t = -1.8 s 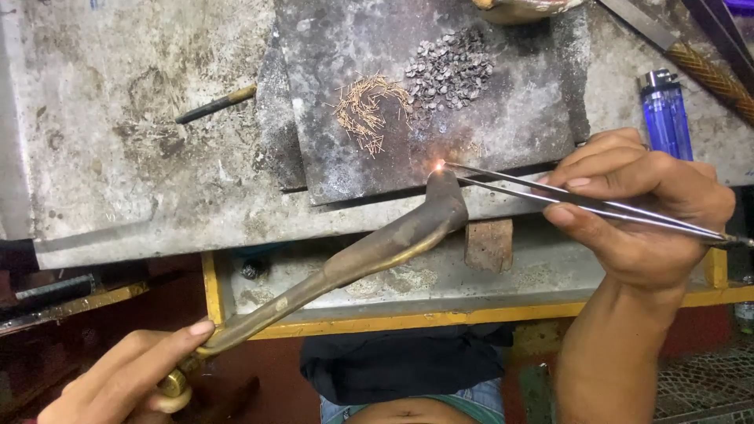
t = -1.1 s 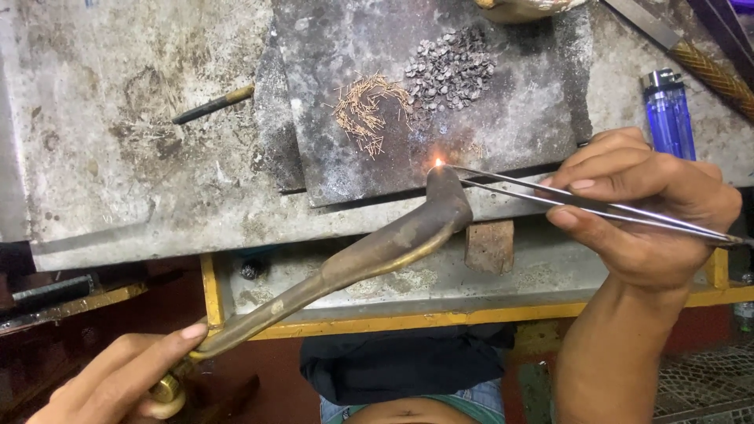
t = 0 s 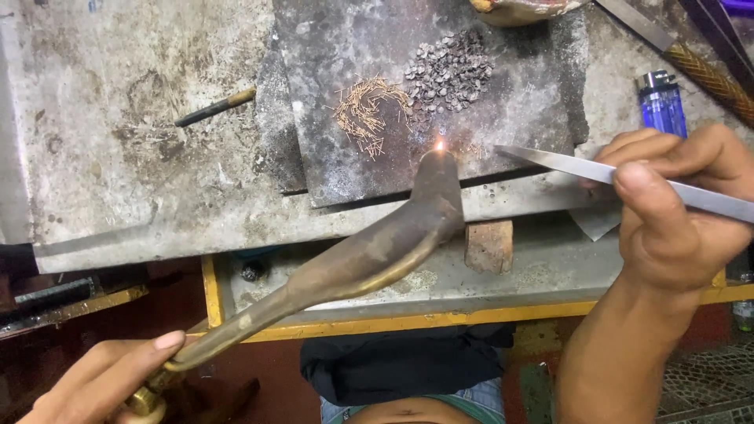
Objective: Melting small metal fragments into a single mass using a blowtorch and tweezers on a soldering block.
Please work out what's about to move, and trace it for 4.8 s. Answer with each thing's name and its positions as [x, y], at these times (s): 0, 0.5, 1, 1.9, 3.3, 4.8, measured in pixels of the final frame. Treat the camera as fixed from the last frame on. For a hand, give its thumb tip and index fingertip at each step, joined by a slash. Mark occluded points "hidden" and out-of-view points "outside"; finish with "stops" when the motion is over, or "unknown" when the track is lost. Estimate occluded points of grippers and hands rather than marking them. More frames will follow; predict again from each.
brass blowtorch: [324, 279] [296, 274] [291, 262] [292, 267] [360, 281] [367, 277]
long steel tweezers: [630, 180] [645, 131] [597, 48] [656, 105] [601, 199] [582, 192]
left hand: [151, 396]/[185, 335] [135, 401]/[166, 343] [123, 405]/[156, 337] [133, 420]/[156, 344] [178, 391]/[209, 332] [186, 373]/[210, 329]
right hand: [626, 165]/[658, 176] [590, 123]/[669, 131] [525, 82]/[563, 85] [532, 113]/[593, 123] [563, 206]/[596, 201] [561, 199]/[592, 189]

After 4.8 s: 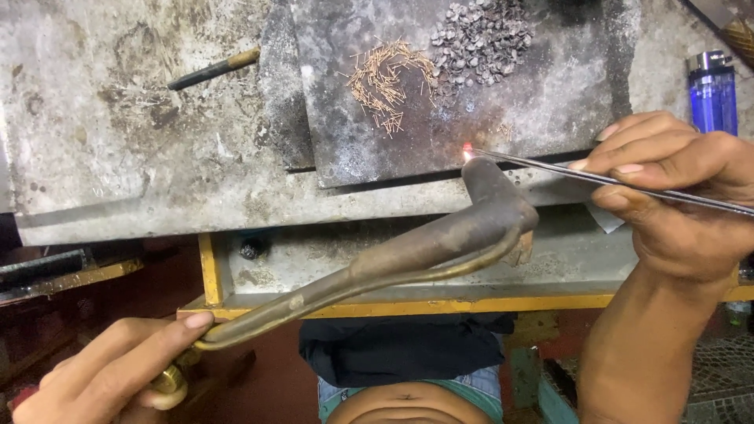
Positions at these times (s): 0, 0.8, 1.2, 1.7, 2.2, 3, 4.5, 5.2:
brass blowtorch: [377, 265] [381, 261] [380, 260] [380, 260] [381, 260] [379, 261] [275, 251] [276, 239]
long steel tweezers: [624, 184] [624, 185] [625, 185] [624, 186] [625, 187] [625, 187] hidden [662, 169]
left hand: [182, 361]/[207, 315] [165, 352]/[215, 312] [176, 353]/[216, 313] [178, 354]/[218, 311] [166, 360]/[216, 309] [180, 362]/[216, 310] [130, 389]/[145, 315] [112, 371]/[150, 309]

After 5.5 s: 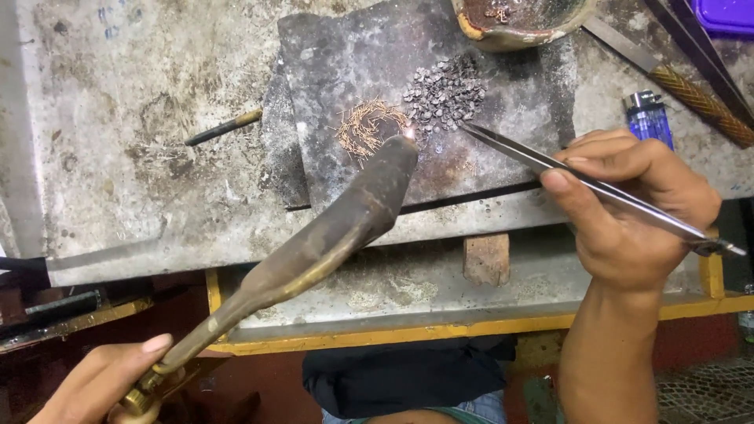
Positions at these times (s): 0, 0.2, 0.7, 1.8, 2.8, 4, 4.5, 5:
brass blowtorch: [283, 271] [286, 272] [350, 276] [362, 268] [361, 273] [319, 276] [320, 276] [354, 285]
long steel tweezers: [601, 190] [622, 198] [604, 190] [603, 215] [597, 208] [612, 192] [610, 199] [590, 221]
left hand: [135, 396]/[173, 338] [146, 401]/[176, 339] [184, 377]/[226, 332] [183, 367]/[236, 325] [186, 377]/[229, 331] [162, 419]/[194, 336] [166, 416]/[196, 337] [194, 396]/[225, 334]
right hand: [549, 171]/[584, 176] [581, 170]/[602, 190] [576, 158]/[599, 192] [561, 192]/[589, 210] [558, 185]/[587, 201] [592, 166]/[620, 194] [591, 178]/[623, 198] [552, 217]/[584, 217]

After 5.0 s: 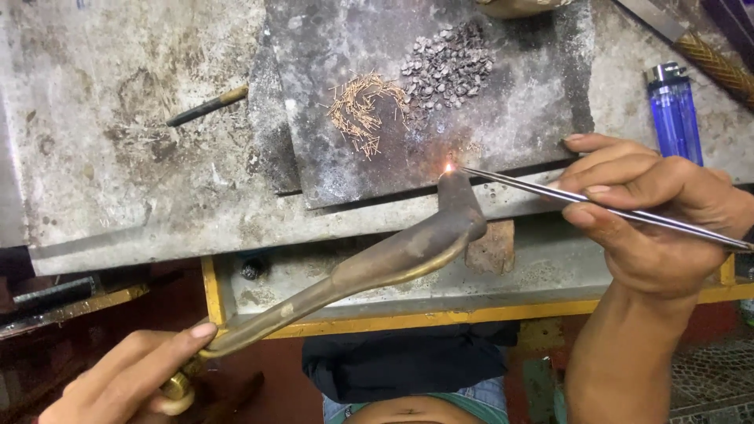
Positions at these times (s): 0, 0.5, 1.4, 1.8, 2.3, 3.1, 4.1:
brass blowtorch: [351, 273] [360, 269] stops
left hand: [184, 389]/[214, 326] [187, 371]/[218, 320] [174, 361]/[215, 320] [184, 375]/[216, 323] [182, 376]/[215, 321] [181, 371]/[219, 321] [184, 383]/[218, 321]

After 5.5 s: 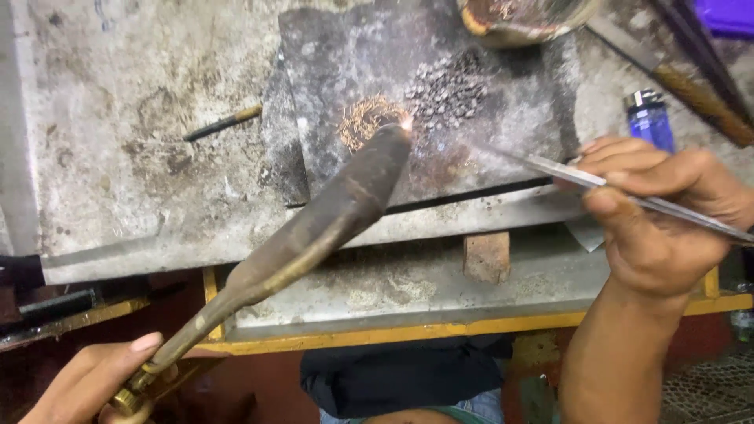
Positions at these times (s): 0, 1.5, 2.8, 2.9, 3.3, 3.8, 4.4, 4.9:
brass blowtorch: [273, 261] [287, 250] [356, 274] [355, 275] [357, 279] [353, 282] [314, 287] [311, 285]
long steel tweezers: [619, 192] [581, 193] [602, 215] [601, 216] [598, 212] [619, 193] [631, 190] [629, 187]
left hand: [145, 402]/[162, 339] [185, 389]/[183, 324] [216, 378]/[226, 324] [201, 373]/[224, 323] [205, 375]/[223, 326] [205, 381]/[219, 328] [186, 394]/[197, 338] [183, 389]/[194, 340]
right hand: [591, 189]/[628, 188] [529, 175]/[553, 176] [555, 198]/[578, 203] [554, 198]/[576, 203] [555, 195]/[576, 201] [608, 179]/[630, 191] [601, 169]/[624, 188] [593, 166]/[616, 186]

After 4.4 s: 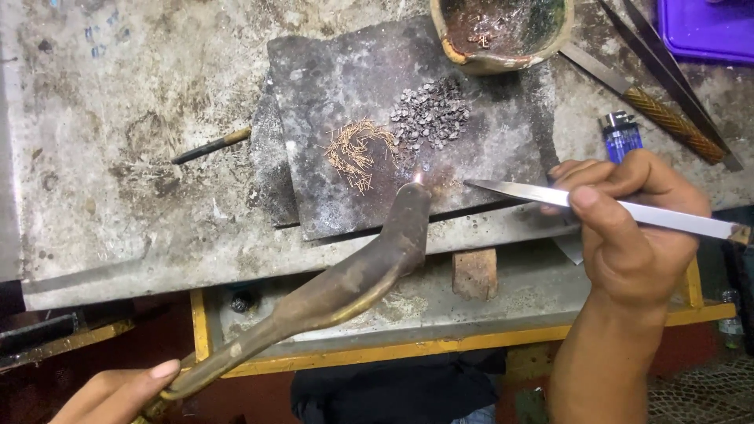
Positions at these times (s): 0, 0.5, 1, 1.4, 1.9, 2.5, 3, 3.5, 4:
brass blowtorch: [304, 306] [301, 304] [307, 307] [329, 311] [338, 307] [339, 305] [346, 305] [345, 312] [346, 306]
long steel tweezers: [607, 207] [604, 206] [585, 230] [587, 231] [583, 234] [578, 236] stops
left hand: [171, 423]/[183, 363] [167, 418]/[180, 365] [171, 419]/[186, 369] [178, 416]/[204, 368] [183, 412]/[208, 364] [180, 411]/[206, 359] [181, 404]/[210, 361] [183, 413]/[206, 367] [181, 406]/[208, 360]
right hand: [579, 188]/[600, 205] [570, 186]/[593, 204] [538, 221]/[567, 218] [543, 228]/[568, 224] [535, 236]/[558, 226] stops

